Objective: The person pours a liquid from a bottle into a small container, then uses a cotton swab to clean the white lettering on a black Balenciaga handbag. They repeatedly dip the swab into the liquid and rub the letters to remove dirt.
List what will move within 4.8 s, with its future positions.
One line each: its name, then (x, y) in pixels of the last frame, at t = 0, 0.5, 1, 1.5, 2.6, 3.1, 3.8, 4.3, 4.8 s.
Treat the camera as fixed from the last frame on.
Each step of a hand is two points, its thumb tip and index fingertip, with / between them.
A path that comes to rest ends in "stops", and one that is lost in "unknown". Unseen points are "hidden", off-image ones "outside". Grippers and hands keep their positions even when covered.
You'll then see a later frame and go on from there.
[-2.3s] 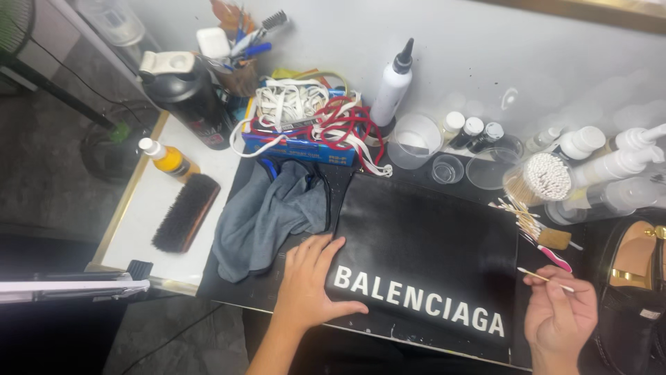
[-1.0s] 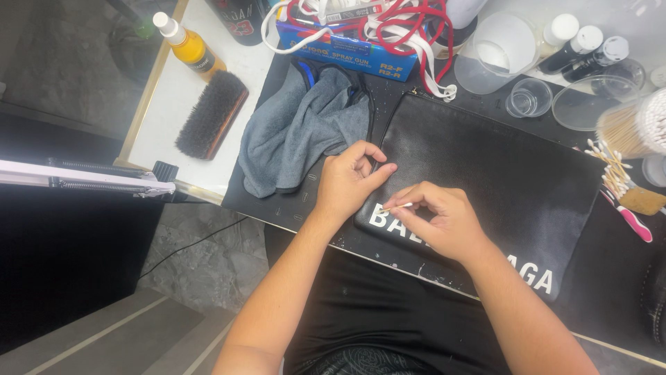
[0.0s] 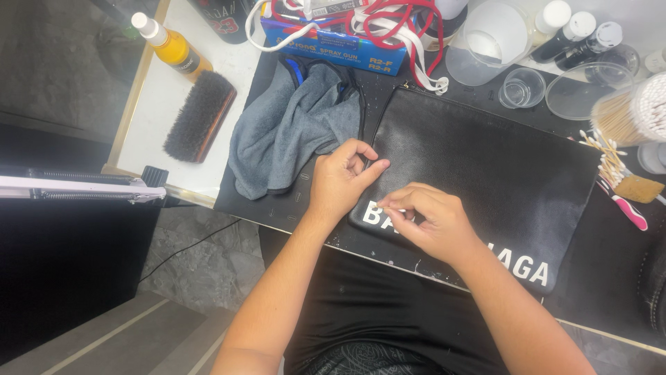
black Balenciaga pouch: (476, 189) (476, 189) (476, 189) (476, 189) (476, 189) (476, 189) (491, 200) (479, 204) (489, 210)
wooden cotton swab: (389, 206) (390, 208) (390, 207) (391, 207) (389, 213) (389, 217) (620, 236) (597, 252) (498, 99)
left hand: (385, 164)/(372, 159) (385, 163)/(372, 160) (385, 164)/(371, 159) (380, 165)/(363, 154) (376, 185)/(355, 202) (376, 185)/(355, 203) (397, 136)/(388, 115) (401, 102)/(381, 77) (395, 102)/(362, 95)
right hand: (387, 215)/(388, 209) (386, 216)/(388, 211) (386, 215)/(387, 210) (392, 209)/(398, 209) (387, 216)/(388, 211) (387, 218)/(387, 213) (631, 232)/(629, 237) (618, 243)/(607, 241) (481, 89)/(486, 100)

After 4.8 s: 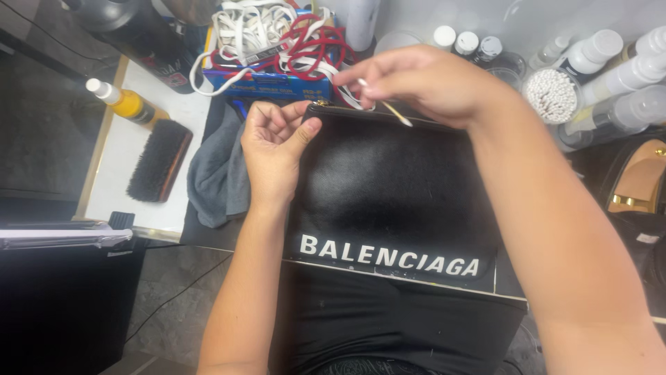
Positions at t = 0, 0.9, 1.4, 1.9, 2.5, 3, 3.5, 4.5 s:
black Balenciaga pouch: (393, 196) (396, 197) (394, 195) (409, 198) (423, 210) (381, 219) (377, 244) (385, 227)
wooden cotton swab: (386, 103) (401, 108) (542, 126) (549, 139) (547, 157) (503, 209) (497, 216) (523, 209)
left hand: (313, 121)/(282, 121) (303, 130)/(282, 121) (295, 129)/(279, 107) (360, 143)/(352, 117) (371, 177)/(360, 171) (342, 205)/(362, 201) (385, 230)/(396, 222) (292, 141)/(304, 114)
right hand: (370, 98)/(378, 105) (401, 107)/(409, 124) (543, 126)/(532, 134) (546, 125)/(539, 135) (552, 147)/(544, 152) (510, 197)/(503, 199) (506, 200)/(501, 202) (520, 205)/(515, 207)

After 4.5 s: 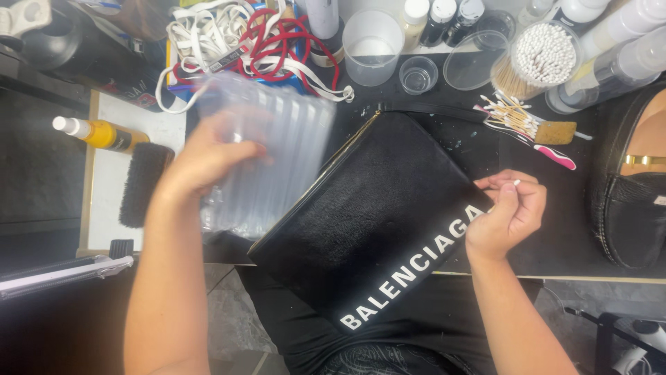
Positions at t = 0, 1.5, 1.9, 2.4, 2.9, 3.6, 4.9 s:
black Balenciaga pouch: (373, 221) (406, 229) (399, 225) (393, 216) (386, 213) (379, 187) (385, 181)
wooden cotton swab: (514, 189) outside outside outside outside (463, 185) (327, 216)
clear plastic air cushion: (265, 156) outside outside outside outside outside hidden
left hand: (256, 151)/(266, 119) (381, 190)/(357, 146) (378, 217)/(351, 161) (437, 284)/(430, 218) (439, 280)/(467, 218) (358, 229)/(328, 187) (317, 261)/(312, 211)
right hand: (510, 184)/(506, 187) outside outside outside outside (467, 176)/(460, 175) (331, 218)/(329, 215)

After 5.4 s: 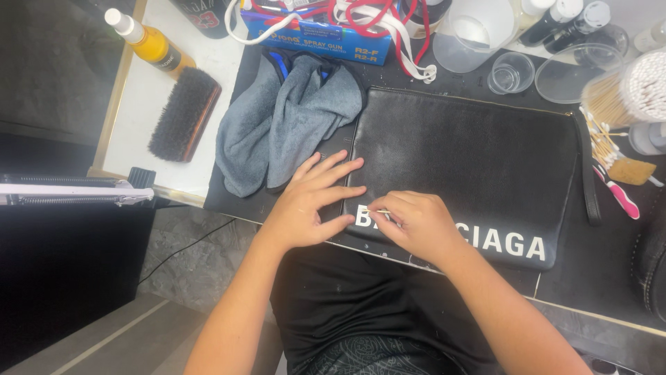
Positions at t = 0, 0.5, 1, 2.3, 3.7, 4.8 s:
wooden cotton swab: (378, 211) (370, 213) (372, 211) (526, 76) (381, 207) (378, 212)
left hand: (353, 226)/(363, 195) (349, 212)/(347, 204) (349, 208)/(342, 202) (356, 200)/(359, 196) (351, 208)/(352, 199) (351, 202)/(352, 195)
right hand: (372, 217)/(374, 211) (370, 217)/(372, 214) (370, 214)/(373, 211) (528, 77)/(536, 75) (377, 211)/(383, 208) (375, 213)/(385, 213)

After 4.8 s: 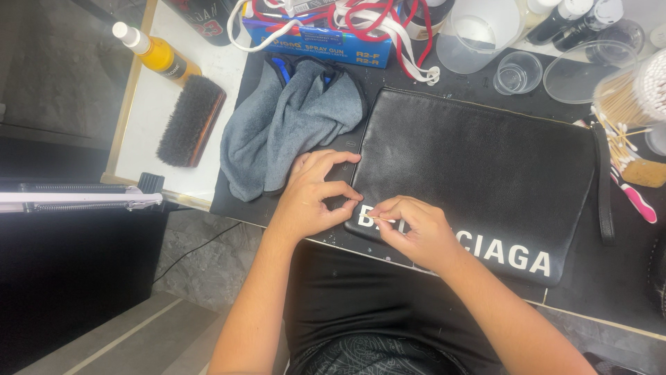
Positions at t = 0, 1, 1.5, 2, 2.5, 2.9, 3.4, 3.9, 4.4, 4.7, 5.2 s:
wooden cotton swab: (380, 219) (380, 216) (380, 215) (379, 218) (379, 214) (382, 217) (500, 202) (458, 208) (381, 201) (377, 207) (371, 218)
left hand: (353, 208)/(354, 201) (353, 209)/(354, 201) (353, 209)/(354, 201) (353, 209)/(354, 202) (353, 208)/(353, 200) (351, 205)/(354, 195) (359, 188)/(359, 183) (358, 188)/(358, 188) stops
right hand: (377, 220)/(387, 220) (377, 216)/(386, 216) (375, 218)/(385, 217) (377, 219)/(382, 216) (378, 218)/(384, 215) (379, 219)/(385, 216) (505, 200)/(516, 199) (457, 208)/(466, 201) (379, 207)/(381, 197) (376, 212)/(377, 204) (369, 219)/(369, 211)

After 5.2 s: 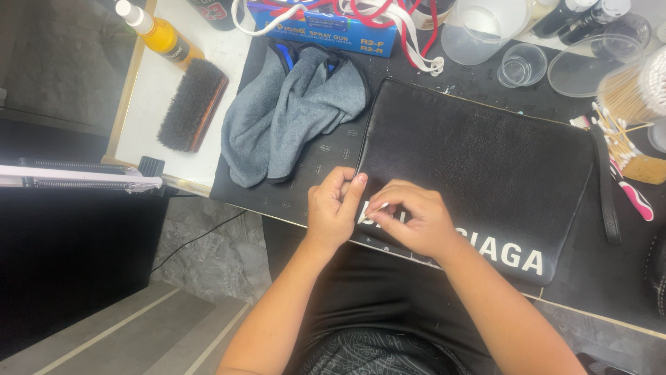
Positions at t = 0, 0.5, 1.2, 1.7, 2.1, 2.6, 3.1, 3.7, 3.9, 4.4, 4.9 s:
wooden cotton swab: (376, 211) (376, 210) (380, 203) (387, 197) (387, 195) (387, 193) (389, 198) (541, 71) (541, 68) (409, 188) (395, 199)
right hand: (373, 212)/(374, 204) (374, 210)/(375, 203) (374, 208)/(379, 201) (383, 200)/(387, 194) (385, 197)/(388, 191) (380, 198)/(384, 192) (386, 201)/(389, 194) (542, 71)/(549, 70) (540, 68)/(546, 68) (410, 192)/(412, 184) (387, 202)/(388, 198)

